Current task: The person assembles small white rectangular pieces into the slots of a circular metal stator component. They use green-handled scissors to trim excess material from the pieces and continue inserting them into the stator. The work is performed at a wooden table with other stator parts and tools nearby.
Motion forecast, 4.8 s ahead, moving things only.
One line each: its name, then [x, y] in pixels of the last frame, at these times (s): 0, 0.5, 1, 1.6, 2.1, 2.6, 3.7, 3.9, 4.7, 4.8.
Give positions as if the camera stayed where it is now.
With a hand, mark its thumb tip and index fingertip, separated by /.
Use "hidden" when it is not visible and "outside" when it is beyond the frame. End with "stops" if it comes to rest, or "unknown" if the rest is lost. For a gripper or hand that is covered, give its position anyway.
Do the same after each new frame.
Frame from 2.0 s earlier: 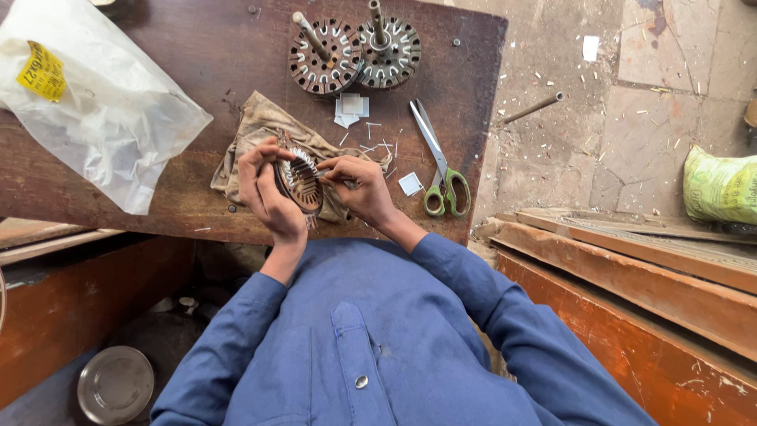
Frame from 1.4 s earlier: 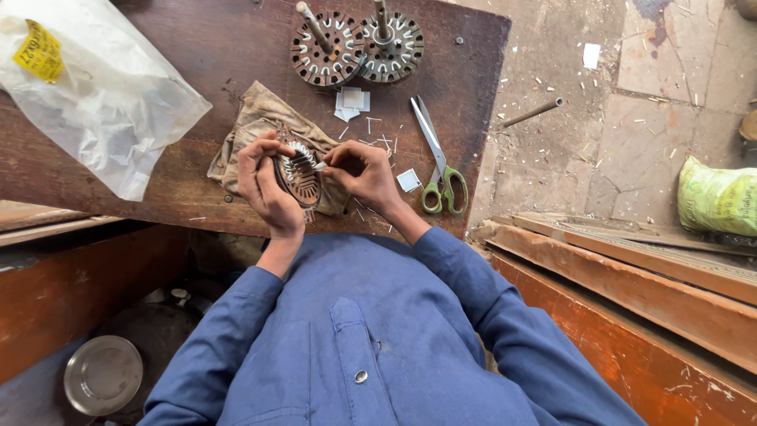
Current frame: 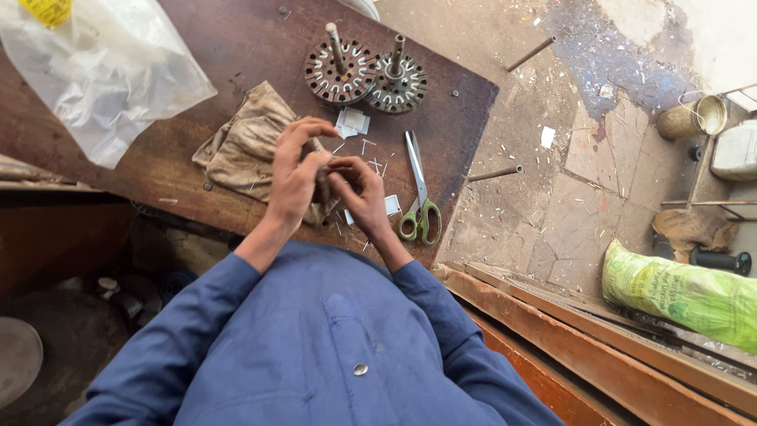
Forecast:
rusty slotted metal stator ring: [319, 178] [328, 163] [316, 157] [317, 159] [312, 159] [309, 164] [316, 179] [317, 176] [344, 176] [341, 175]
small white insulation paper piece: hidden hidden hidden hidden hidden hidden [373, 124] [372, 130] [367, 160] [366, 165]
left hand: [322, 156]/[332, 142] [348, 137]/[338, 127] [300, 174]/[292, 159] [307, 166]/[281, 152] [284, 161]/[301, 165] [307, 190]/[312, 161] [294, 156]/[317, 134] [316, 159]/[335, 151] [359, 167]/[367, 158] [358, 165]/[365, 157]
right hand: [334, 176]/[330, 165] [318, 199]/[326, 170] [314, 197]/[325, 175] [313, 196]/[324, 175] [309, 199]/[319, 175] [310, 202]/[319, 163] [372, 132]/[381, 133] [384, 178]/[388, 157] [371, 182]/[373, 163] [371, 185]/[372, 164]

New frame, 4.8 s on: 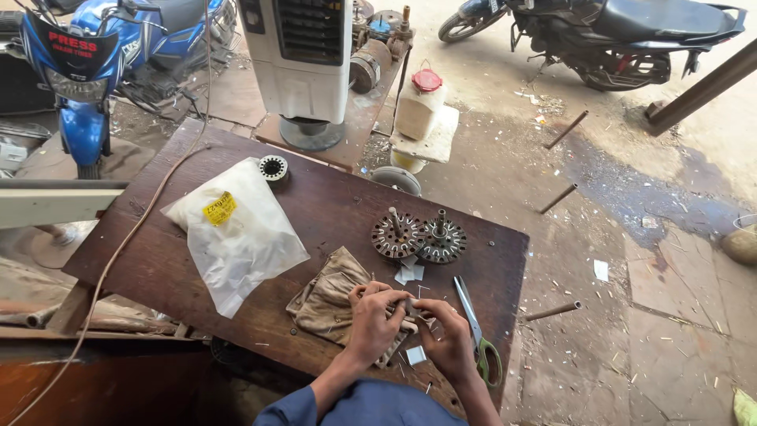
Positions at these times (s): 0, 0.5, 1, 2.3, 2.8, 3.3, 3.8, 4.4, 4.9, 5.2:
left hand: [406, 304]/[411, 298] [406, 303]/[411, 303] [403, 303]/[406, 303] [418, 307]/[411, 308] [413, 304]/[405, 300] [424, 309]/[415, 302] [421, 307]/[414, 305] [414, 300]/[408, 301] stops
right hand: [418, 321]/[417, 303] [420, 317]/[418, 305] [419, 316]/[418, 307] [425, 309]/[425, 306] [421, 307]/[422, 305] [427, 307]/[426, 308] [427, 309]/[427, 307] [418, 309]/[422, 299] stops

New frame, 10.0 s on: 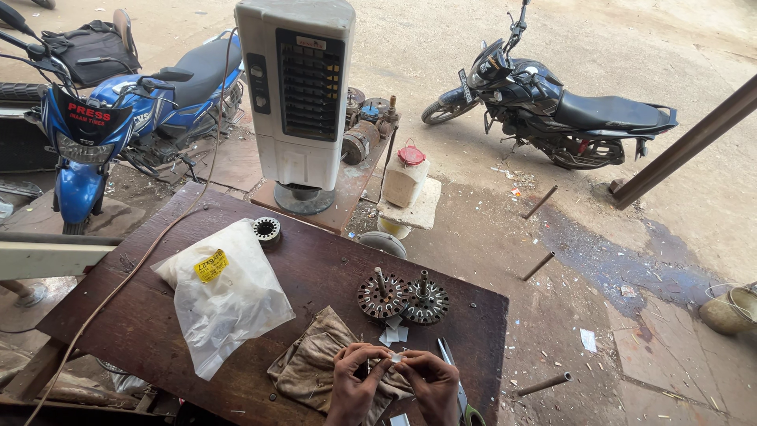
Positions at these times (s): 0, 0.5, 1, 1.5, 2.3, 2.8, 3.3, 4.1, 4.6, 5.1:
rusty slotted metal stator ring: [363, 369] [362, 368] [360, 371] [356, 369] hidden hidden [334, 401] [331, 394] [334, 392] [357, 388]
small white insulation paper piece: [396, 357] [393, 360] [396, 358] [377, 375] hidden hidden [348, 408] [346, 403] [347, 400] hidden
left hand: [389, 364]/[389, 360] [384, 362]/[386, 361] [356, 346]/[349, 325] [339, 342]/[345, 327] [376, 371]/[379, 358] [333, 390]/[340, 380] [331, 372]/[340, 363] [327, 368]/[338, 361] [329, 367]/[342, 360] [351, 363]/[346, 352]
right hand: [400, 366]/[400, 361] [396, 368]/[396, 365] [401, 368]/[402, 367] [380, 381]/[380, 381] [397, 418]/[397, 412] [361, 417]/[361, 405] [349, 415]/[350, 408] [349, 405]/[353, 401] [351, 401]/[357, 394] [359, 389]/[360, 376]

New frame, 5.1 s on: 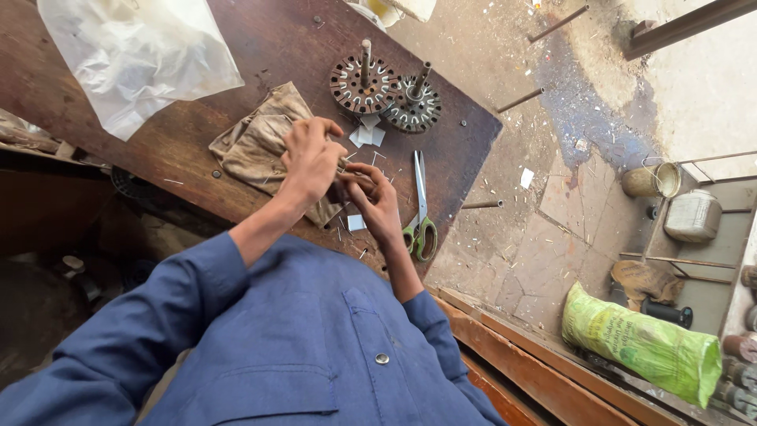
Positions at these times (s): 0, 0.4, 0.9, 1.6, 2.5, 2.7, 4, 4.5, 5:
rusty slotted metal stator ring: [345, 178] [355, 171] [354, 169] [358, 160] [342, 175] [341, 173] [365, 179] stops
left hand: [344, 149]/[338, 134] [383, 146]/[355, 131] [383, 142]/[352, 135] [375, 129]/[345, 133] [352, 129]/[351, 144] [348, 119]/[350, 136] [391, 147]/[395, 133] [395, 150]/[394, 139] [395, 148]/[392, 142]
right hand: [349, 181]/[350, 165] [340, 200]/[348, 172] [330, 179]/[355, 175] [341, 178]/[372, 153] [385, 134]/[396, 123] [379, 138]/[390, 131] [392, 149]/[398, 142] [394, 161]/[398, 147] [399, 154]/[401, 154]

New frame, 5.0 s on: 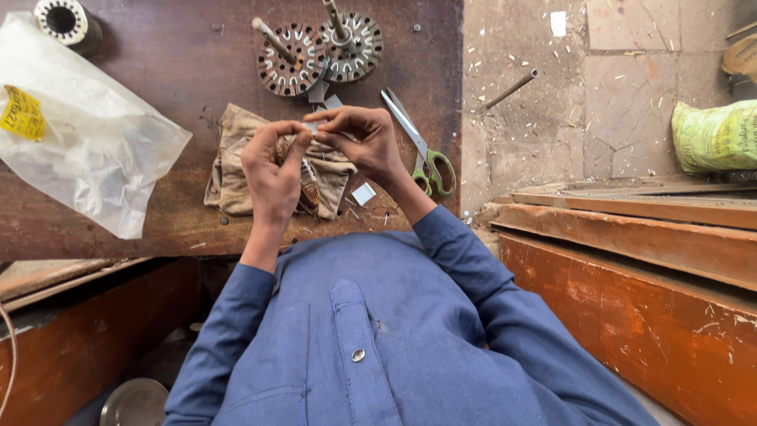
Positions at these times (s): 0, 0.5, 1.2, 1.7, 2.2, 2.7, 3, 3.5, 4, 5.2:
rusty slotted metal stator ring: [305, 186] [302, 182] [299, 181] [293, 185] [295, 191] [286, 192] [282, 188] [280, 184] [276, 186] [276, 193]
small white insulation paper piece: [310, 127] [325, 141] [312, 171] [315, 179] [308, 187] hidden hidden hidden hidden hidden
left hand: [309, 134]/[305, 130] [284, 129]/[280, 115] [274, 133]/[277, 124] [264, 147]/[268, 139] [277, 161]/[282, 151] [281, 179]/[292, 164] [263, 190]/[282, 170] [263, 190]/[280, 172] [269, 189]/[284, 170] [272, 193]/[289, 174]
right hand: [322, 135]/[324, 134] [330, 144]/[333, 145] [321, 173]/[327, 170] [318, 185]/[323, 181] [313, 189]/[321, 183] [315, 196]/[322, 189] [319, 199]/[318, 195] [320, 192]/[311, 185] [308, 198]/[313, 188] [309, 190]/[308, 184]

